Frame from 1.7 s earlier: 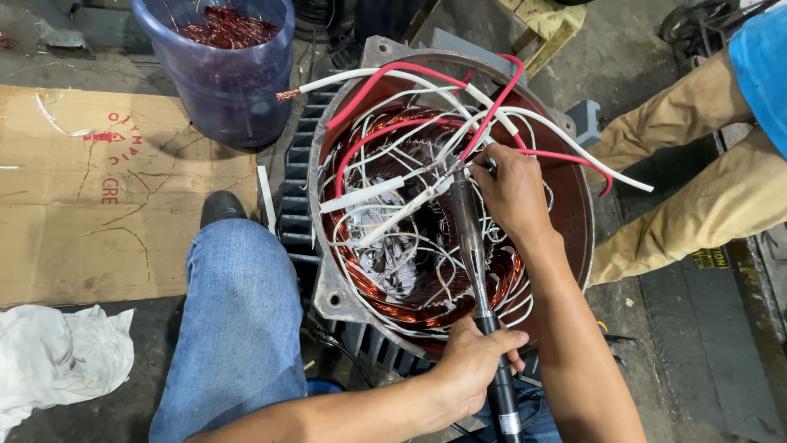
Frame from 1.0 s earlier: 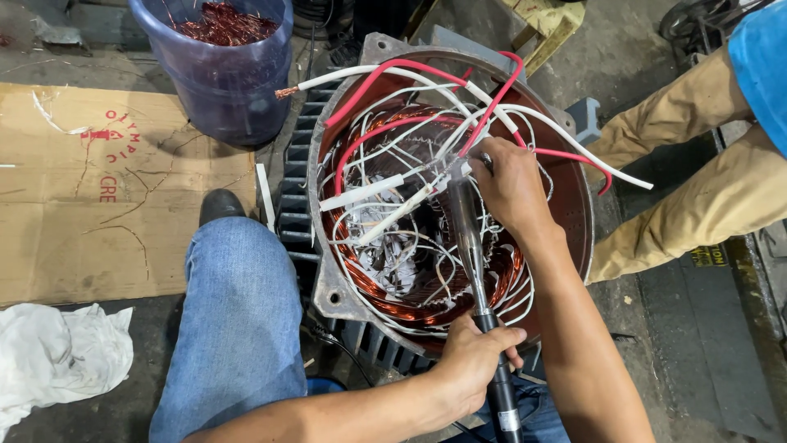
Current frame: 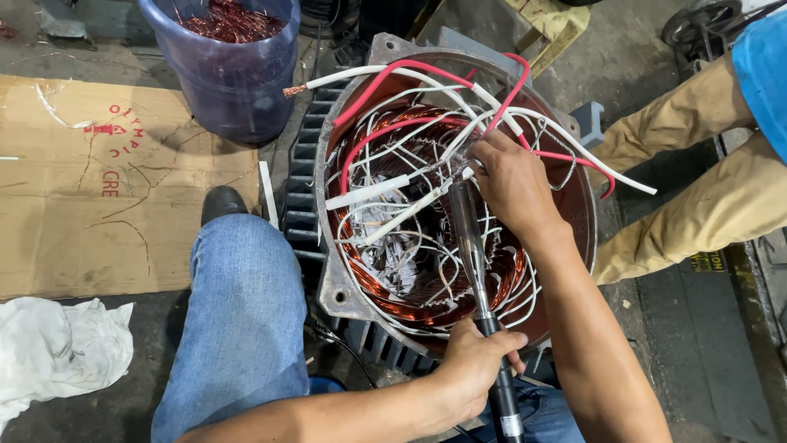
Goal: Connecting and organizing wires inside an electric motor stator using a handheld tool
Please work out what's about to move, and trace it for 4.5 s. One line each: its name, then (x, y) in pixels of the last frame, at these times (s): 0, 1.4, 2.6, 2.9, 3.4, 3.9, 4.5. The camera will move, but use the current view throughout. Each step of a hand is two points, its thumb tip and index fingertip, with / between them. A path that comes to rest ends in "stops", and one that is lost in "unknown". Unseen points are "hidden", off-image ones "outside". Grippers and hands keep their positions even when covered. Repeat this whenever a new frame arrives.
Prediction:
bundle of silver solder wire: (475, 161) (506, 122) (506, 120) (507, 121) (516, 128) (515, 130) (508, 127)
right hand: (481, 171)/(475, 158) (474, 162)/(463, 164) (493, 167)/(464, 164) (483, 169)/(461, 166) (489, 177)/(461, 164) (481, 180)/(472, 169) (471, 171)/(469, 168)

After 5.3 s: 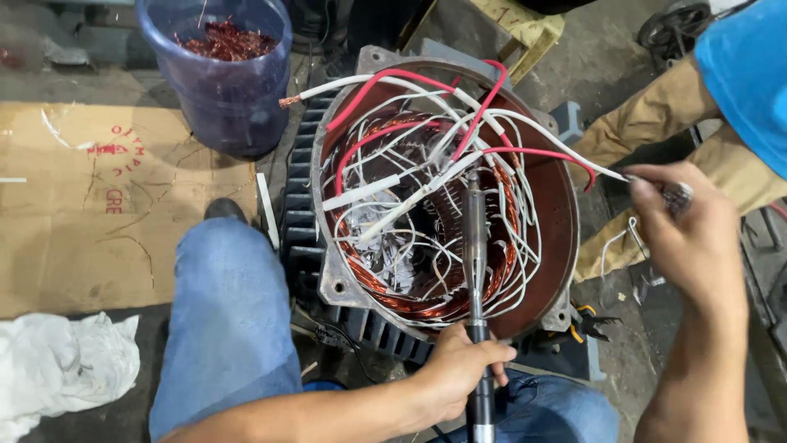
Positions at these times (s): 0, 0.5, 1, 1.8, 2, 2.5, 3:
soldering iron with black handle: (476, 305) (434, 291) (424, 284) (427, 293) (447, 302) (487, 337) (458, 346)
bundle of silver solder wire: (670, 197) (544, 143) (522, 151) (570, 155) (766, 298) (476, 438) outside
left hand: (508, 353)/(496, 344) (461, 349)/(451, 340) (446, 342)/(438, 336) (450, 341)/(439, 336) (465, 354)/(456, 352) (498, 383)/(489, 382) (502, 393)/(490, 397)
right hand: (642, 192)/(633, 179) (519, 138)/(506, 119) (508, 152)/(501, 137) (548, 149)/(541, 131) (738, 275)/(785, 229) (483, 421)/(468, 413) outside/(446, 394)

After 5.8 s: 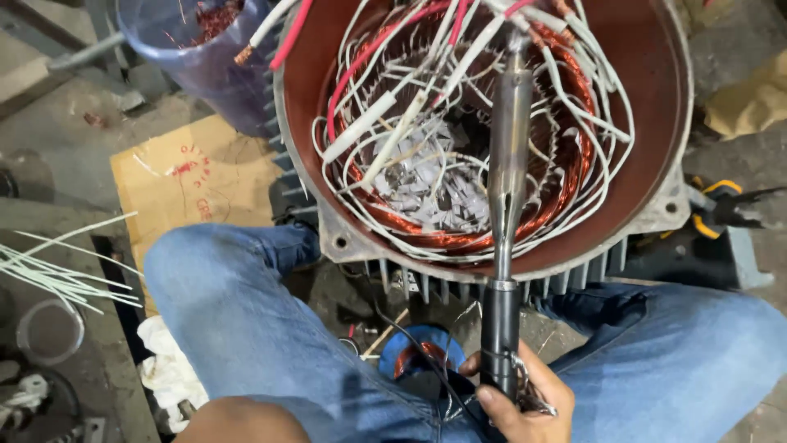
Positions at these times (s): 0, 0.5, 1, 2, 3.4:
soldering iron with black handle: (503, 252) (504, 243) (501, 257) (519, 257) (528, 260)
bundle of silver solder wire: (529, 391) (535, 375) (532, 389) (540, 374) (560, 383)
pair of white-sleeved wires: (378, 134) (378, 134) (378, 134) (364, 99) (359, 107)
right hand: (483, 397)/(489, 339) (498, 384)/(496, 338) (487, 391)/(492, 332) (505, 381)/(499, 337) (519, 380)/(521, 325)

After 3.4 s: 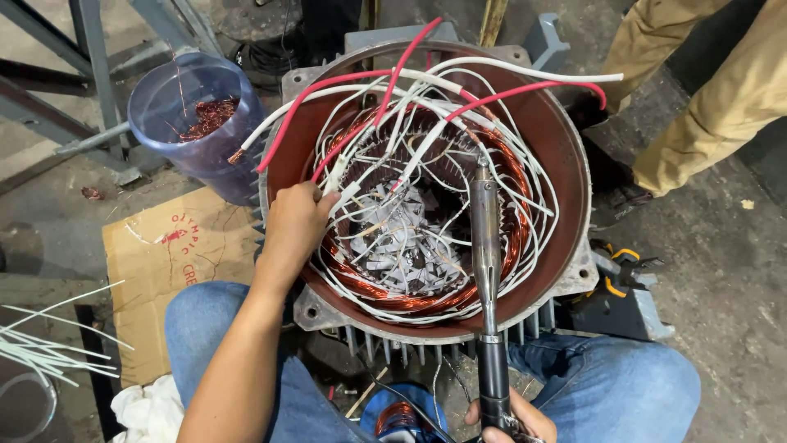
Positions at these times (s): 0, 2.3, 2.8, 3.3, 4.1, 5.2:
soldering iron with black handle: (489, 315) hidden hidden hidden (514, 323) (510, 319)
red lead wire with white sleeve: (510, 92) (518, 97) (392, 40) (443, 60) (465, 77) (403, 92)
left hand: (333, 195)/(318, 205) (488, 115)/(487, 108) (396, 61)/(380, 61) (432, 78)/(437, 46) (422, 145)/(411, 150) (448, 189)/(446, 188)

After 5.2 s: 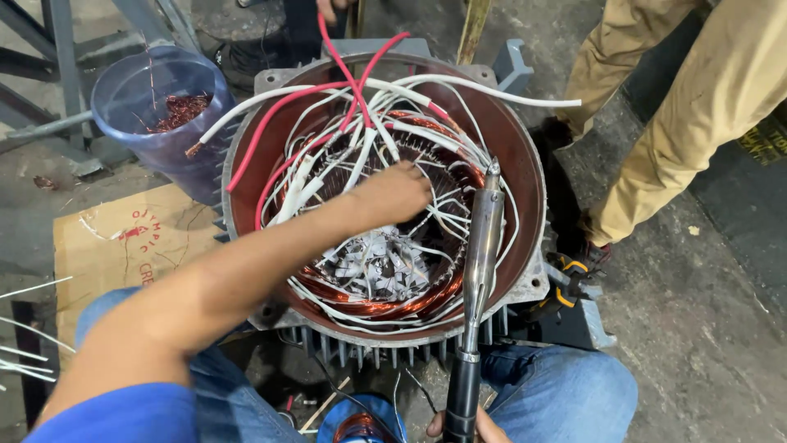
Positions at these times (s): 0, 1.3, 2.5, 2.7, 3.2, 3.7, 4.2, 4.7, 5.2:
soldering iron with black handle: (471, 330) (392, 319) (363, 300) (350, 283) (342, 275) stops
bundle of silver solder wire: hidden (440, 429) (467, 433) (559, 349) (487, 150) (473, 156) (464, 174) (461, 176) (458, 177)
left hand: (416, 199)/(414, 197) (391, 390)/(397, 385) (377, 381)/(375, 351) (344, 366)/(353, 327) (329, 353)/(342, 322) (325, 341)/(333, 323) (323, 344)/(342, 320) (323, 342)/(345, 309) (327, 345)/(347, 311)
right hand: (458, 429)/(455, 379) (432, 417)/(426, 391) (439, 419)/(434, 406) (517, 338)/(531, 299) (475, 152)/(473, 141) (461, 157)/(463, 147) (457, 178)/(455, 159) (457, 185)/(453, 168) (453, 185)/(451, 167)

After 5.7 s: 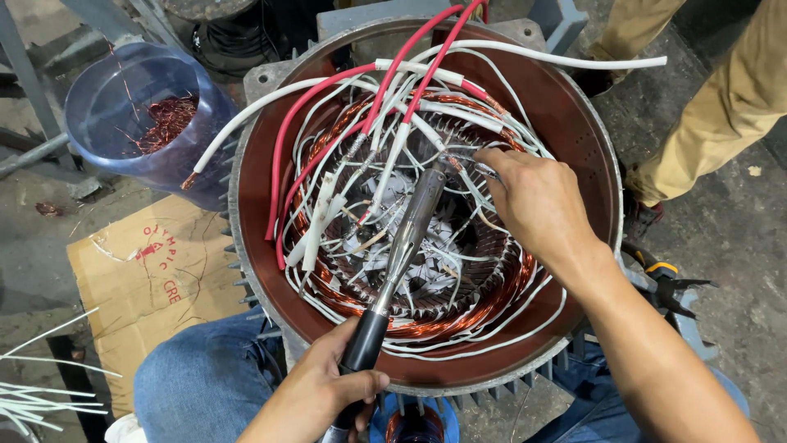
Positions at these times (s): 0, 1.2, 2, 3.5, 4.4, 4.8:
bundle of silver solder wire: (488, 171) (493, 168) (519, 160) stops
left hand: (379, 387)/(391, 337) (382, 384)/(390, 333) (377, 385)/(383, 349) (378, 382)/(376, 352) (382, 381)/(391, 333) (382, 380)/(390, 335)
right hand: (497, 185)/(485, 157) (504, 183)/(486, 155) (501, 191)/(482, 164) (511, 174)/(478, 153) (505, 177)/(480, 152) (501, 174)/(480, 150)

